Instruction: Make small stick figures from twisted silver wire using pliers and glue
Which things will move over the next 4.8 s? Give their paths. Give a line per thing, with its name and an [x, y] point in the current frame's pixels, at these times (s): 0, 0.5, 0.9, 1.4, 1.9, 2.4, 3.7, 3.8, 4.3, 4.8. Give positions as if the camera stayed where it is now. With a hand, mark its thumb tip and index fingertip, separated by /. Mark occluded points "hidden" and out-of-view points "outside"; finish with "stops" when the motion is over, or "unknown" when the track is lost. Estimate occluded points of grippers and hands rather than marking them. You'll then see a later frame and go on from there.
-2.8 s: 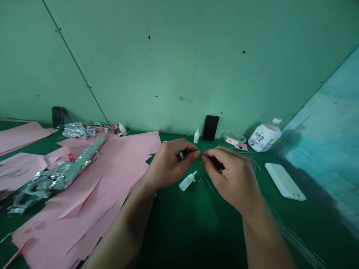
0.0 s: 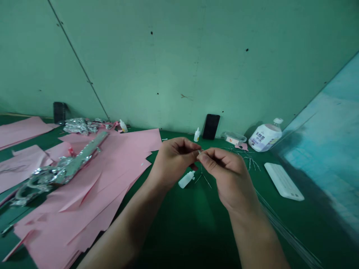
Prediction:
small silver wire loop: [200, 152] [199, 152] [203, 154] [199, 152] [198, 153] [194, 151] [202, 154] [203, 154] [201, 150] [207, 149]
left hand: [201, 151]/[198, 152] [196, 153]/[197, 154] [198, 151]/[205, 153] [202, 150]/[199, 151] [196, 151]/[199, 151] [195, 147]/[191, 147] [194, 152]/[202, 154] [193, 151]/[202, 152] [198, 149]/[199, 156] [199, 149]/[201, 153]
right hand: [200, 153]/[198, 163] [201, 154]/[200, 165] [200, 154]/[203, 168] [201, 153]/[199, 165] [199, 154]/[199, 167] [195, 159]/[193, 159] [204, 152]/[204, 159] [205, 150]/[203, 156] [198, 157]/[198, 151] [207, 153]/[207, 154]

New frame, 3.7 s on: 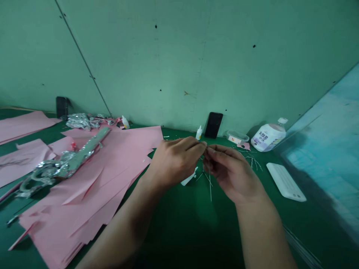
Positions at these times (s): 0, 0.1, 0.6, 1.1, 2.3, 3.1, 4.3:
small silver wire loop: [206, 151] [207, 151] [206, 148] [212, 146] [207, 153] [203, 163] [208, 153]
left hand: [198, 149]/[206, 151] [197, 148]/[206, 150] [202, 146]/[203, 153] [203, 146]/[205, 150] [205, 149]/[201, 153] [202, 157]/[198, 165] [212, 149]/[199, 159]
right hand: [208, 149]/[208, 156] [209, 148]/[207, 153] [202, 154]/[202, 148] [212, 150]/[211, 151] [214, 151]/[215, 158] [206, 159]/[205, 165] [215, 151]/[207, 150]

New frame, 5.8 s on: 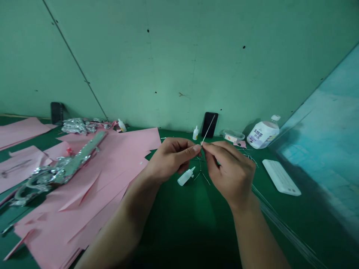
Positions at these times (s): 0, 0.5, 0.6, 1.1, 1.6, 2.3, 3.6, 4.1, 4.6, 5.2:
small silver wire loop: [201, 149] [199, 151] [198, 151] [197, 152] [202, 150] [206, 150] stops
left hand: [202, 146]/[195, 159] [203, 147]/[196, 157] [204, 149]/[194, 159] [199, 152]/[192, 160] [204, 149]/[199, 159] [208, 154]/[203, 163] [204, 159]/[206, 162] [209, 158]/[209, 163] [208, 158]/[205, 166] [208, 156]/[205, 165]

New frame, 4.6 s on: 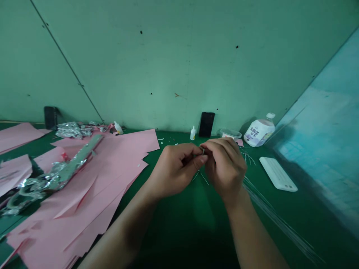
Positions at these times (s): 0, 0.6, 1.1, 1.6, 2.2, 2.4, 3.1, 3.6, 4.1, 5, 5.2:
small silver wire loop: [204, 152] [203, 151] [204, 155] [210, 149] [198, 146] [201, 150] [202, 151] [197, 159] [196, 162] [200, 159] [201, 160]
left hand: [204, 159]/[201, 166] [203, 156]/[201, 165] [202, 162]/[200, 170] [209, 147]/[206, 159] [202, 145]/[199, 158] [199, 143]/[195, 158] [199, 146]/[196, 159] [197, 153]/[191, 165] [198, 154]/[191, 169] [194, 153]/[195, 161] [196, 153]/[196, 163]
right hand: [206, 148]/[199, 149] [205, 149]/[198, 151] [198, 152]/[194, 157] [215, 145]/[208, 142] [205, 145]/[201, 149] [207, 141]/[205, 151] [205, 149]/[203, 157] [204, 158]/[205, 167] [203, 160]/[205, 168] [208, 153]/[206, 160] [209, 155]/[207, 162]

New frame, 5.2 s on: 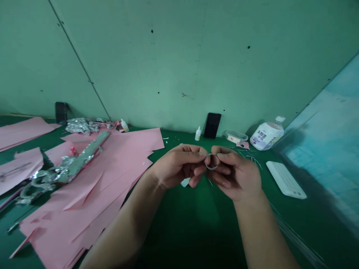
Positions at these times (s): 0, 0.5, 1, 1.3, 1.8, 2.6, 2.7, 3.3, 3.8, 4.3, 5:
small silver wire loop: [211, 161] [210, 160] [214, 183] [203, 207] [200, 201] [204, 201] [204, 201] [204, 198] [205, 199] [203, 201] [201, 199]
left hand: [207, 154]/[206, 164] [207, 149]/[207, 161] [209, 174]/[208, 188] [203, 200]/[199, 207] [199, 195]/[198, 203] [199, 193]/[205, 196] [199, 193]/[203, 194] [201, 200]/[199, 187] [200, 194]/[202, 197] [200, 199]/[199, 206] [200, 201]/[198, 204]
right hand: [220, 156]/[218, 163] [222, 148]/[220, 161] [225, 172]/[223, 188] [210, 203]/[210, 208] [196, 208]/[198, 197] [204, 203]/[203, 198] [213, 196]/[209, 201] [205, 203]/[203, 198] [211, 201]/[208, 203] [208, 204]/[206, 206] [207, 204]/[203, 204]

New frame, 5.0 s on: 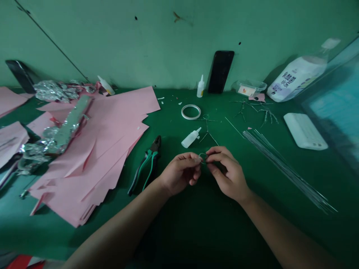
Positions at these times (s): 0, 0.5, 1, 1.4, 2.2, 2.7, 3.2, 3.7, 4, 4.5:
small silver wire loop: [203, 158] [207, 161] [214, 157] [211, 162] [219, 185] [218, 190] [216, 190] [217, 193] [217, 193] [234, 175]
green and black pliers: [148, 163] [148, 163] [148, 163] [167, 211] [200, 254] [198, 251] [194, 252] [191, 255] [187, 254] [185, 251]
left hand: [202, 160]/[200, 163] [208, 169]/[207, 172] [161, 166]/[146, 150] [174, 211]/[180, 200] outside/[217, 257] outside outside outside outside/[207, 260] outside/[215, 254]
right hand: [211, 163]/[206, 163] [207, 164]/[200, 154] [215, 156]/[208, 155] [212, 158]/[207, 159] [216, 183]/[206, 184] [215, 187]/[206, 189] [212, 187]/[205, 187] [213, 191]/[205, 192] [217, 190]/[204, 187] [252, 149]/[230, 168]

